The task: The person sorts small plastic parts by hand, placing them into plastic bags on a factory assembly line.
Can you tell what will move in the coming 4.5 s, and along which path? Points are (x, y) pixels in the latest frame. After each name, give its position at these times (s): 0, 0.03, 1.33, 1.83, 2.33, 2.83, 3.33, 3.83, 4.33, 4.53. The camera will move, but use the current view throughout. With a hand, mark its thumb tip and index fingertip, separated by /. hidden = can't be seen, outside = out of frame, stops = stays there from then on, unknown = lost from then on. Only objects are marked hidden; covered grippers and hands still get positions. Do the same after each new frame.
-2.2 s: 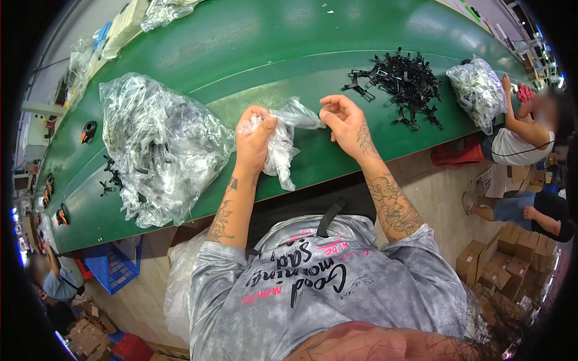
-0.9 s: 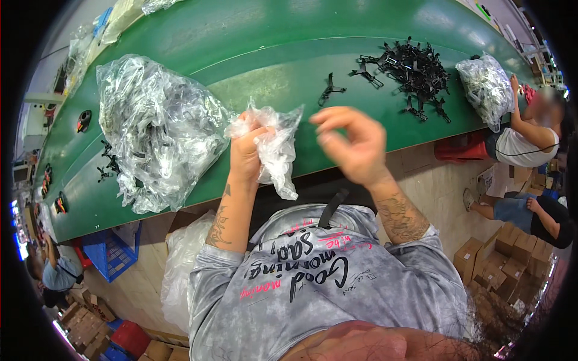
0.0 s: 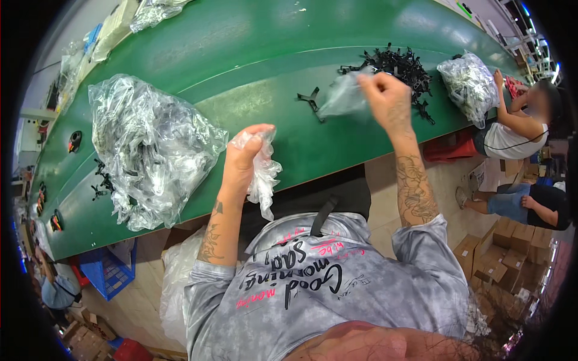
crumpled wad of clear plastic bags: (261, 167) (262, 168) (264, 148) (160, 165) (231, 176) (263, 160) (272, 155) (274, 153) (267, 151) (268, 150)
small clear plastic bag: (344, 96) (356, 91) (273, 136) hidden hidden hidden hidden hidden hidden hidden
small clear plastic bag: hidden hidden hidden hidden (231, 145) (308, 133) (309, 135) (305, 139) (338, 89) (340, 87)
left hand: (260, 137)/(267, 134) (256, 136)/(266, 137) (254, 138)/(275, 127) (160, 166)/(152, 164) (228, 161)/(230, 162) (271, 146)/(272, 141) (282, 139)/(280, 142) (276, 138)/(278, 139) (264, 130)/(268, 128) (265, 130)/(267, 126)
right hand: (366, 76)/(376, 93) (371, 72)/(381, 90) (275, 175)/(272, 166) (279, 163)/(275, 160) (277, 153)/(273, 152) (323, 119)/(323, 133) (335, 110)/(337, 114) (322, 134)/(318, 108) (356, 82)/(361, 82) (365, 63)/(375, 67)

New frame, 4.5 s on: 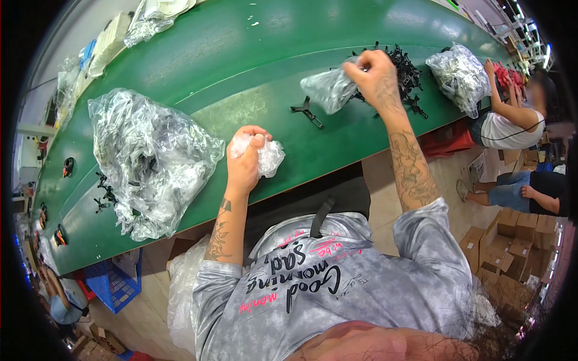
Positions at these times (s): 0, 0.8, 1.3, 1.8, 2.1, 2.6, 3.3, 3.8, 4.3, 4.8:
crumpled wad of clear plastic bags: (265, 154) (264, 153) (264, 155) (265, 152) (259, 155) (197, 187) (126, 181) (209, 184) (283, 163) (270, 168)
small clear plastic bag: (330, 88) (340, 88) (363, 70) (367, 69) (333, 93) hidden hidden hidden hidden hidden
small clear plastic bag: hidden hidden hidden hidden hidden hidden hidden (214, 141) (298, 124) (298, 142)
left hand: (260, 135)/(262, 132) (260, 135)/(261, 131) (262, 136)/(262, 131) (262, 135)/(263, 131) (260, 148)/(258, 119) (192, 172)/(185, 160) (126, 189)/(118, 179) (212, 162)/(206, 160) (298, 148)/(290, 143) (286, 158)/(278, 155)
right hand: (352, 63)/(362, 66) (353, 57)/(356, 44) (379, 48)/(380, 42) (374, 45)/(370, 41) (347, 82)/(349, 71) (291, 155)/(287, 152) (295, 155)/(291, 152) (292, 150)/(286, 141) (297, 129)/(298, 142) (304, 127)/(305, 137)

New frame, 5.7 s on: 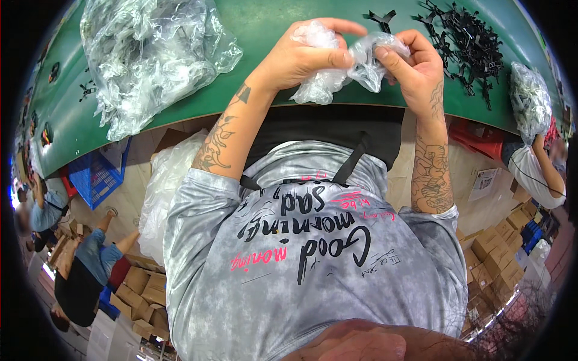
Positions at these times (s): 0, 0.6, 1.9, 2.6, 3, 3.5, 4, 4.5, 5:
crumpled wad of clear plastic bags: (319, 65) (320, 67) (321, 57) (288, 59) (123, 59) (87, 76) (291, 55) (300, 62) (297, 52)
small clear plastic bag: (373, 60) (371, 57) (458, 11) hidden hidden hidden hidden hidden hidden
small clear plastic bag: hidden hidden hidden hidden hidden hidden (346, 38) (356, 45) (348, 34)
left hand: (350, 55)/(353, 40) (346, 53)/(347, 47) (333, 19)/(341, 21) (300, 44)/(296, 31) (126, 55)/(114, 51) (98, 66)/(82, 68) (308, 30)/(306, 30) (312, 29)/(303, 30) (308, 23)/(316, 16)
right hand: (380, 46)/(385, 48) (372, 47)/(388, 48) (484, 22)/(478, 39) (343, 40)/(342, 40) (345, 61)/(346, 65) (348, 59)/(347, 61) (343, 125)/(341, 109) (327, 173)/(325, 165) (333, 182)/(333, 168)

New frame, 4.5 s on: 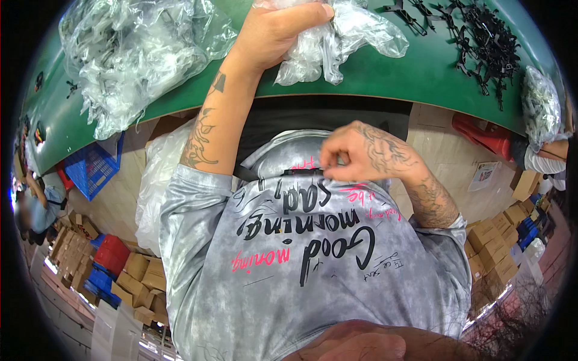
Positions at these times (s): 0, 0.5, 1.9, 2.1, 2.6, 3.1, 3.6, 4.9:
crumpled wad of clear plastic bags: (305, 48) (302, 36) (300, 39) (308, 40) (301, 43) (302, 48) (323, 73) (319, 35)
small clear plastic bag: (372, 32) (363, 19) (368, 22) (368, 38) (374, 30) (357, 29) (385, 19) (375, 1)
left hand: (321, 10)/(311, 11) (317, 3)/outside (312, 2)/(314, 1) (328, 15)/(327, 9) (338, 25)/(337, 15) (324, 23)/(332, 24) (373, 53)/(376, 24) outside
right hand: (331, 168)/(328, 159) (337, 178)/(337, 162) (405, 103)/(389, 97) (387, 33)/(387, 9) (380, 13)/(381, 12) (360, 8)/(361, 2) (400, 30)/(414, 46) (392, 13)/(387, 22)

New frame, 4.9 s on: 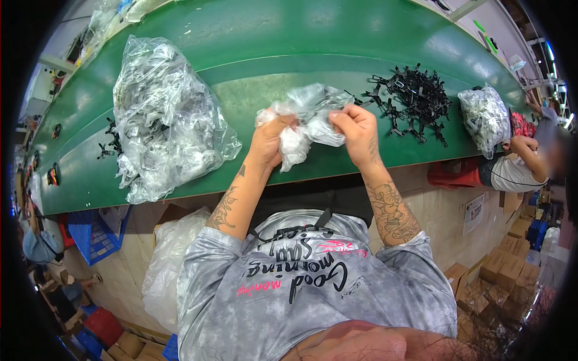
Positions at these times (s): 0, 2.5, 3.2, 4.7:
crumpled wad of clear plastic bags: (289, 142) (281, 189) (217, 202) (351, 182)
small clear plastic bag: (319, 110) (447, 188) (456, 176) (384, 161)
left hand: (287, 112)/(290, 107) (286, 176)/(300, 164) (221, 187)/(231, 178) (362, 174)/(362, 115)
right hand: (329, 116)/(328, 122) (482, 183)/(472, 189) (485, 176)/(478, 177) (398, 172)/(405, 169)

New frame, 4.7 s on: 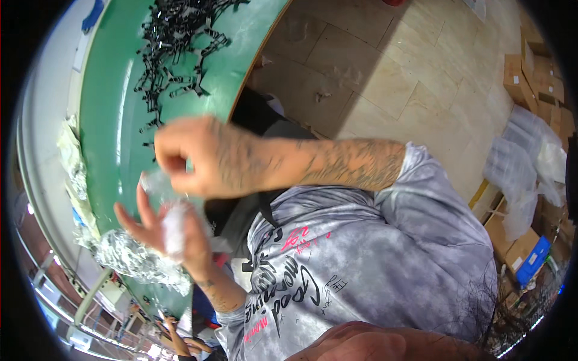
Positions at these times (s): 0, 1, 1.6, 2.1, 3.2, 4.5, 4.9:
crumpled wad of clear plastic bags: (176, 227) (221, 145) (227, 137) (233, 127) (172, 213) (167, 210) (162, 264)
small clear plastic bag: (324, 89) (324, 89) (329, 92) (331, 90) (128, 181) (139, 180) (133, 78)
left hand: (181, 202)/(117, 205) (221, 140)/(222, 125) (218, 127)/(225, 112) (221, 115)/(225, 103) (155, 196)/(153, 167) (149, 202)/(155, 199) (151, 254)/(148, 253)
right hand: (179, 174)/(176, 164) (307, 101)/(313, 100) (314, 104)/(318, 98) (317, 104)/(321, 101) (140, 147)/(123, 129) (134, 162)/(131, 158) (119, 73)/(130, 60)

